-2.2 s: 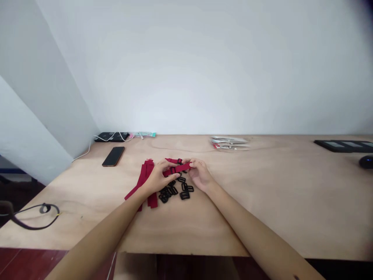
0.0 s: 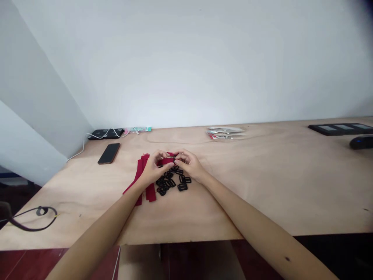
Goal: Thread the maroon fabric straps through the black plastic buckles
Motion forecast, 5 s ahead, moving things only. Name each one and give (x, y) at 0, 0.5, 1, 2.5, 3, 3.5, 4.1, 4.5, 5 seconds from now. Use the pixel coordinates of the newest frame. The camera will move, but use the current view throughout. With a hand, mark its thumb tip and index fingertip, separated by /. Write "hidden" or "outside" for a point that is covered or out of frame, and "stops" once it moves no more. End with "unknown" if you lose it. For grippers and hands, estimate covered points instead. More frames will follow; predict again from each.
maroon fabric strap: hidden hidden hidden (137, 170) (150, 157) (154, 159) (153, 161) (141, 167) (140, 167)
left hand: (173, 163)/(169, 160) (172, 164)/(171, 166) (166, 155)/(165, 159) (140, 176)/(140, 170) (147, 162)/(151, 155) (159, 161)/(159, 158) (158, 161)/(161, 160) (161, 162)/(164, 159) (160, 161)/(164, 159)
right hand: (174, 161)/(173, 155) (171, 168)/(169, 161) (176, 158)/(177, 152) (177, 162)/(184, 164) (179, 166)/(171, 170) (178, 159)/(181, 165) (176, 165)/(177, 167) (179, 167)/(173, 167) (173, 168)/(171, 171)

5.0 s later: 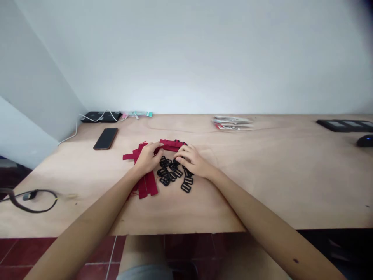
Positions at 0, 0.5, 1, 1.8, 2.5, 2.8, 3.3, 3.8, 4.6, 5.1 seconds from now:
maroon fabric strap: (140, 154) (140, 154) (140, 154) (162, 153) (165, 155) (164, 153) (168, 153) (176, 153) stops
black plastic buckle: hidden hidden (179, 164) (178, 152) (177, 153) (177, 151) (177, 153) (174, 153) stops
left hand: (162, 149)/(166, 146) (163, 150)/(167, 147) (164, 150)/(167, 148) (170, 152)/(174, 152) (174, 155)/(175, 155) (175, 152)/(175, 154) (175, 154)/(176, 151) (176, 158)/(176, 150) (175, 157)/(174, 149) (175, 157)/(175, 147)
right hand: (177, 156)/(174, 160) (180, 156)/(176, 157) (178, 171)/(180, 170) (180, 153)/(179, 151) (179, 155)/(179, 152) (179, 153)/(180, 151) (177, 154)/(180, 153) (182, 150)/(186, 155) (187, 145)/(185, 144) (182, 149)/(182, 147)

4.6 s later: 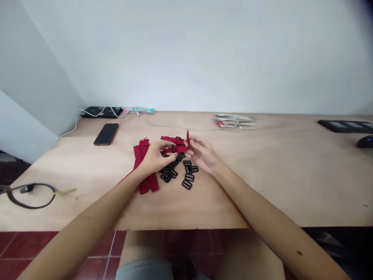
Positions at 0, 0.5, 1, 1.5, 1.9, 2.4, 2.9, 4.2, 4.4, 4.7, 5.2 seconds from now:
maroon fabric strap: (182, 148) (180, 149) (175, 151) (177, 151) (180, 148) (177, 144) (174, 142) stops
black plastic buckle: (174, 149) (174, 149) (176, 151) (181, 149) (187, 147) (187, 144) stops
maroon fabric strap: hidden hidden hidden hidden hidden hidden hidden (162, 149) (165, 151) (175, 154) (177, 155)
left hand: (176, 154)/(176, 146) (176, 154)/(177, 144) (177, 155)/(179, 147) (177, 155)/(180, 145) (179, 157)/(186, 148) (168, 148)/(173, 143) (173, 155)/(177, 152) (171, 147)/(172, 148) (173, 150)/(174, 153) (175, 154)/(177, 156) (177, 154)/(175, 158)
right hand: (189, 142)/(187, 142) (184, 146)/(183, 144) (182, 149)/(178, 148) (179, 154)/(182, 149) (179, 153)/(179, 141) (185, 143)/(186, 147) (177, 153)/(177, 156) (182, 150)/(180, 149) (182, 152)/(180, 147) (182, 151)/(178, 150) (180, 154)/(178, 150)

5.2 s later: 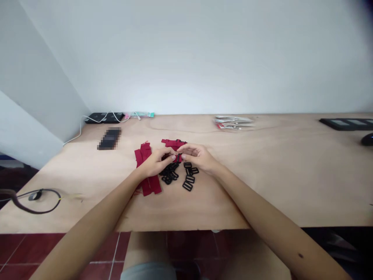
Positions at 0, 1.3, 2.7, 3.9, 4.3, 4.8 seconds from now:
maroon fabric strap: (177, 157) (186, 152) (181, 154) (174, 156) (180, 156) (184, 154)
left hand: (177, 157)/(176, 161) (178, 164)/(179, 153) (180, 159)/(178, 149) (177, 157)/(179, 153) (178, 159)/(180, 152) (180, 160)/(178, 150)
right hand: (181, 157)/(179, 152) (196, 140)/(195, 145) (183, 151)/(181, 147) (176, 156)/(180, 155) (182, 155)/(185, 158) (191, 150)/(195, 153)

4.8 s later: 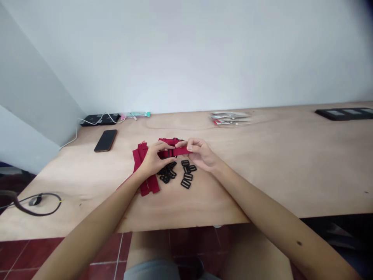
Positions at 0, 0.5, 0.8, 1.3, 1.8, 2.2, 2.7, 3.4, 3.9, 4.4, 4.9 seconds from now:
maroon fabric strap: (180, 152) (176, 150) (169, 155) (169, 157) (171, 157) (171, 154) (172, 153) (171, 157) (178, 162) (179, 139) (170, 144)
black plastic buckle: (171, 153) (169, 151) (173, 154) (173, 155) (174, 157) (172, 153) (173, 153) hidden hidden (181, 147) (180, 147)
left hand: (176, 158)/(174, 149) (175, 157)/(171, 146) (178, 160)/(175, 150) (179, 162)/(177, 154) (178, 162)/(176, 153) (177, 158)/(175, 150) (180, 160)/(176, 150) (182, 163)/(180, 152) (185, 168)/(186, 155) (156, 140)/(158, 136) (155, 140)/(160, 145)
right hand: (186, 148)/(191, 150) (178, 149)/(177, 142) (175, 154)/(174, 145) (174, 157)/(173, 147) (176, 153)/(174, 145) (178, 151)/(174, 141) (179, 152)/(176, 142) (177, 156)/(174, 146) (178, 161)/(175, 159) (186, 137)/(186, 143) (177, 140)/(178, 141)

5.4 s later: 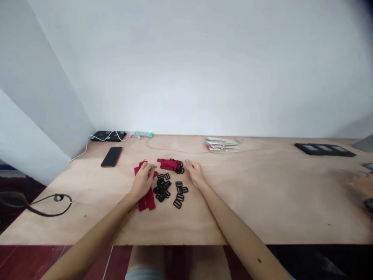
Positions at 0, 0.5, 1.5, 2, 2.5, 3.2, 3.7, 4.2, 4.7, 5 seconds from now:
maroon fabric strap: (147, 177) (143, 184) (143, 184) (153, 162) (157, 165) (162, 169) (164, 168) (172, 170) (173, 166) (173, 169)
black plastic buckle: (179, 184) (179, 184) (179, 184) (168, 175) (170, 171) (171, 171) (169, 171) stops
left hand: (153, 170)/(157, 170) (140, 187)/(146, 186) (139, 187)/(145, 180) (159, 164)/(163, 160) (161, 166)/(164, 167) (166, 169)/(168, 171) (167, 168)/(169, 166) (170, 174)/(169, 169) stops
right hand: (186, 160)/(190, 171) (183, 169)/(190, 181) (178, 186)/(176, 183) (169, 177)/(164, 175) (171, 173)/(169, 172) (172, 169)/(171, 168) (170, 170)/(172, 173) (175, 169)/(176, 173) (188, 159)/(180, 159) (177, 167)/(177, 163)

